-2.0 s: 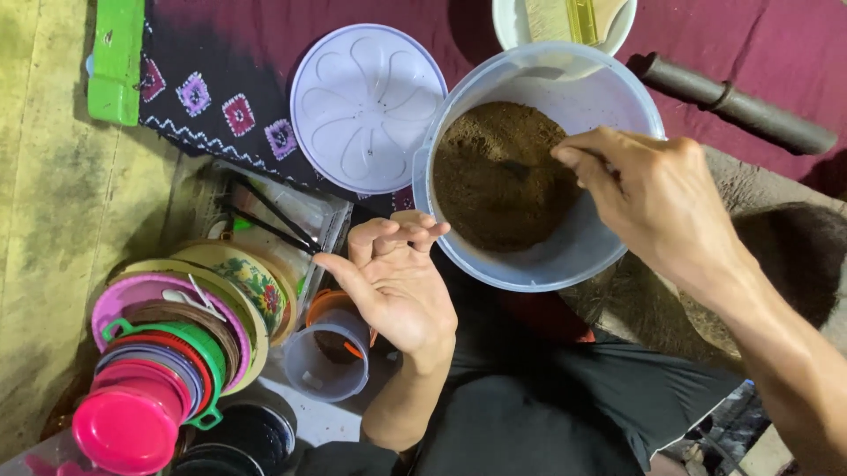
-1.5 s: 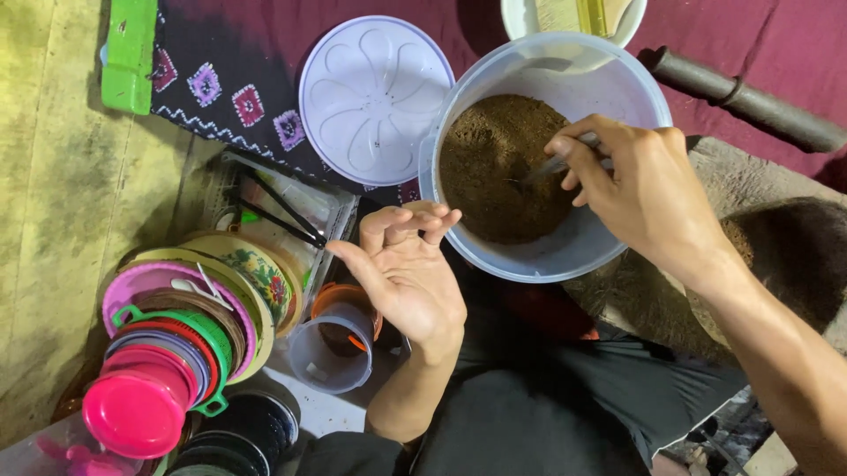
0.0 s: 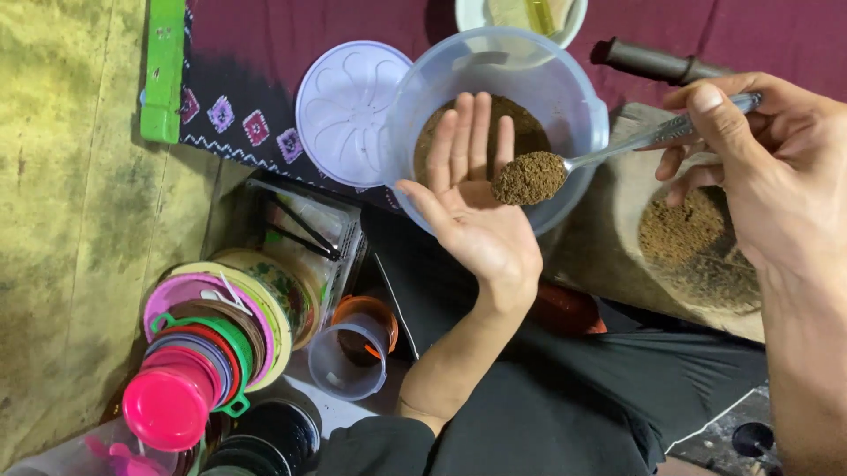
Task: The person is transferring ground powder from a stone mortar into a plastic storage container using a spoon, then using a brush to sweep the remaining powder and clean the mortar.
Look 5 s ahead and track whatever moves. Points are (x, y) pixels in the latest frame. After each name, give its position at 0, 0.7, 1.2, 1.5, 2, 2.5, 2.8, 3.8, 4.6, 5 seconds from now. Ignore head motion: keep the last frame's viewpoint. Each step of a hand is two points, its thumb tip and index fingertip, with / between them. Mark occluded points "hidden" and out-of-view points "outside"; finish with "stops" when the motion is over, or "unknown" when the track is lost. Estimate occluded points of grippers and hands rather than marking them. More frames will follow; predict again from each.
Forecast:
metal spoon: (622, 147) (777, 204) (733, 219) (725, 197) (483, 140) (490, 149) (493, 147) (529, 140) (652, 184) (777, 221)
left hand: (394, 194)/(449, 114) (538, 174)/(615, 113) (491, 195)/(568, 134) (386, 227)/(451, 156) (294, 240)/(345, 174) (299, 241)/(349, 184) (302, 243)/(352, 185) (312, 238)/(358, 166) (431, 206)/(504, 140) (521, 200)/(602, 150)
right hand: (698, 94)/(686, 100) outside (752, 242)/(755, 218) (805, 210)/(798, 215) (500, 130)/(501, 125) (502, 130)/(505, 125) (507, 127)/(510, 124) (573, 102)/(567, 106) (756, 130)/(728, 126) outside

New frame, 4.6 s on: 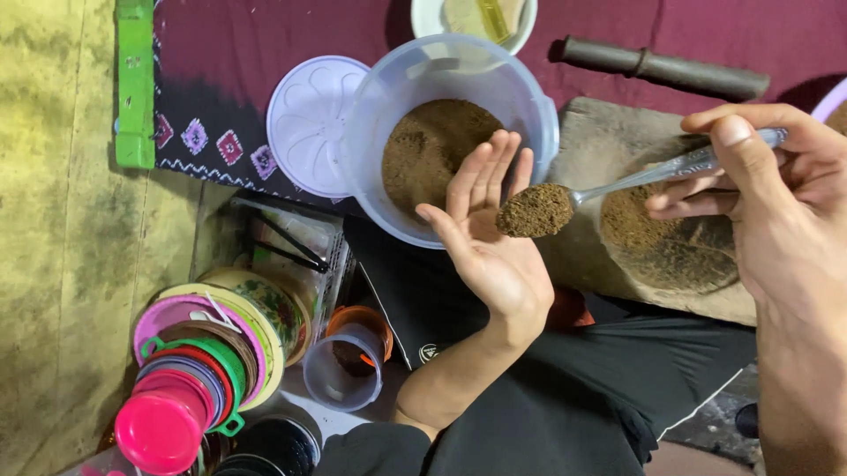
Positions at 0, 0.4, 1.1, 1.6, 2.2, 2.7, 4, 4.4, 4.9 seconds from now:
metal spoon: (635, 180) (761, 207) (721, 206) (474, 167) (454, 158) (449, 163) (460, 161) (455, 182) (468, 154)
left hand: (418, 215)/(486, 147) (507, 204)/(583, 149) (419, 238)/(474, 211) (333, 253)/(375, 215) (394, 239)/(430, 219) (392, 246)/(428, 225) stops
right hand: (731, 122)/(705, 119) outside (769, 226)/(763, 215) (509, 190)/(489, 166) (492, 168)/(469, 156) (490, 170)/(471, 161) (497, 166)/(476, 154) (483, 180)/(467, 166) (496, 167)/(478, 156)

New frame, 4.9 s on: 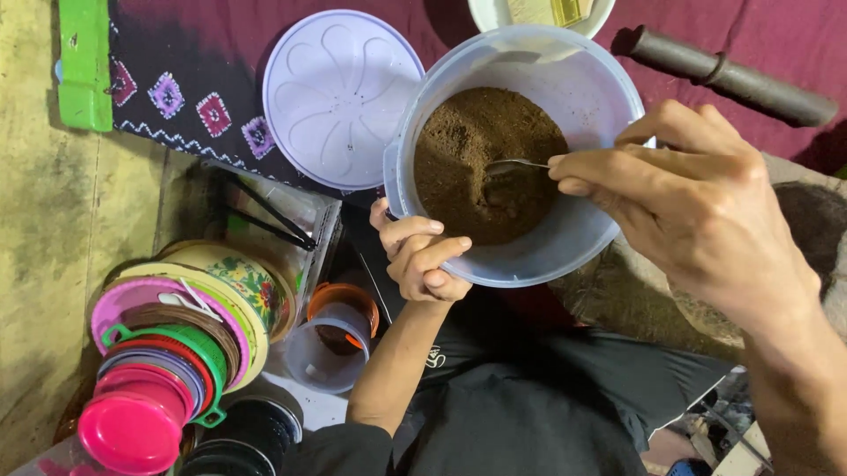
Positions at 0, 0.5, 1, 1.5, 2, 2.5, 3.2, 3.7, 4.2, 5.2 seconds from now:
metal spoon: (543, 165) (511, 203) (519, 168) (493, 207) (483, 165) (515, 181) (508, 205) (520, 176) (475, 196) (510, 173)
left hand: (432, 271)/(465, 242) (429, 274)/(461, 243) (432, 273)/(462, 243) (426, 274)/(453, 246) (415, 283)/(408, 258) (421, 282)/(417, 257) (424, 279)/(430, 256) (430, 266)/(437, 247) (425, 267)/(437, 247) (434, 265)/(454, 246)
right hand: (577, 186)/(558, 171) (553, 213)/(531, 189) (555, 185)/(536, 166) (528, 206)/(508, 189) (520, 185)/(499, 168) (558, 197)/(535, 177) (548, 210)/(527, 186) (546, 196)/(533, 174) (504, 190)/(486, 181) (539, 178)/(527, 160)

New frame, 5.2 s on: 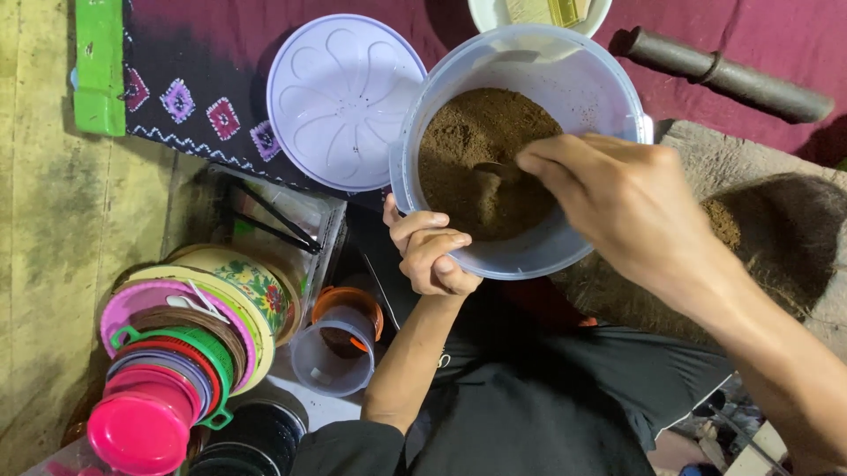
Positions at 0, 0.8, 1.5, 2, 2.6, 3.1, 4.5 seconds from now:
metal spoon: (513, 165) (488, 199) (490, 195) (486, 138) (539, 183) (522, 155) (561, 177)
right hand: (542, 170)/(530, 152) (533, 194)/(512, 185) (523, 216)/(499, 194) (524, 152)/(505, 145) (585, 211)/(560, 186) (549, 167)/(537, 153) (578, 164)/(575, 156)

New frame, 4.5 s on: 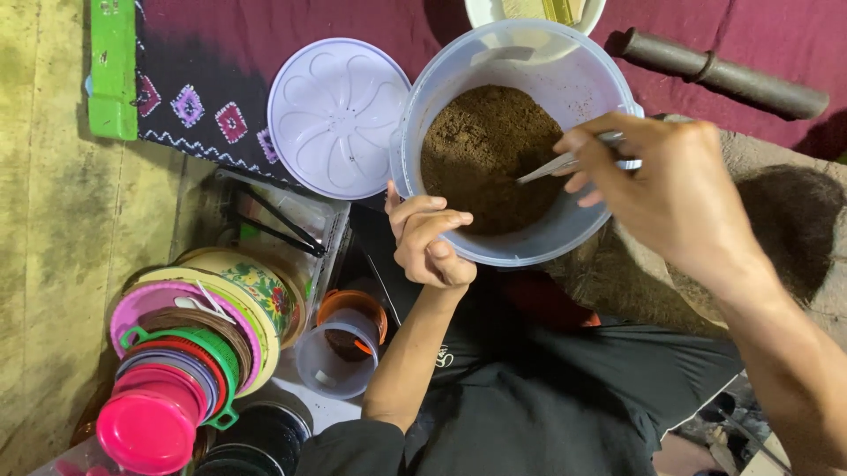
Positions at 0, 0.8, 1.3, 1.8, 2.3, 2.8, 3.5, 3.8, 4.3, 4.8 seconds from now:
metal spoon: (562, 161) (640, 177) (815, 247) (766, 273) (814, 266) (621, 162) (516, 137) (559, 138) (587, 153) (749, 228)
left hand: (435, 241)/(455, 218) (408, 281)/(416, 200) (554, 212)/(659, 150) (602, 224)/(670, 177) (598, 236)/(619, 212) (334, 288)/(409, 220) (283, 241)/(332, 207) (295, 244)/(353, 206) (318, 274)/(347, 200) (510, 234)/(586, 180)
right hand: (579, 148)/(577, 141) (729, 144)/(705, 149) outside (787, 301)/(791, 288) outside (652, 168)/(649, 150) (536, 113)/(538, 108) (596, 105)/(596, 111) (656, 110)/(643, 122) outside

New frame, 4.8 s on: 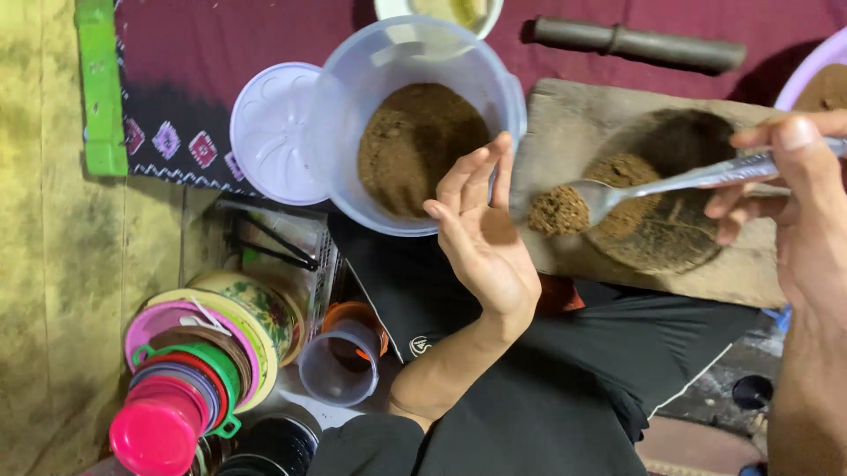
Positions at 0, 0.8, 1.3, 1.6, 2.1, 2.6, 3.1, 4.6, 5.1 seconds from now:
metal spoon: (675, 182) (711, 222) (674, 223) (495, 143) (469, 145) (493, 153) (697, 184) (402, 88) (450, 94)
left hand: (423, 211)/(481, 153) (509, 199)/(556, 183) (375, 249)/(420, 273) (271, 265)/(319, 276) (268, 246)/(298, 244) (290, 242)/(322, 243) (406, 227)/(441, 239) (251, 232)/(274, 196) (245, 252)/(265, 198)
right hand: (796, 127)/(759, 131) (740, 242)/(743, 235) (757, 239)/(735, 233) (551, 131)/(529, 122) (488, 120)/(486, 120) (546, 135)/(540, 142) outside/(792, 178) (423, 51)/(426, 60) (484, 39)/(489, 53)

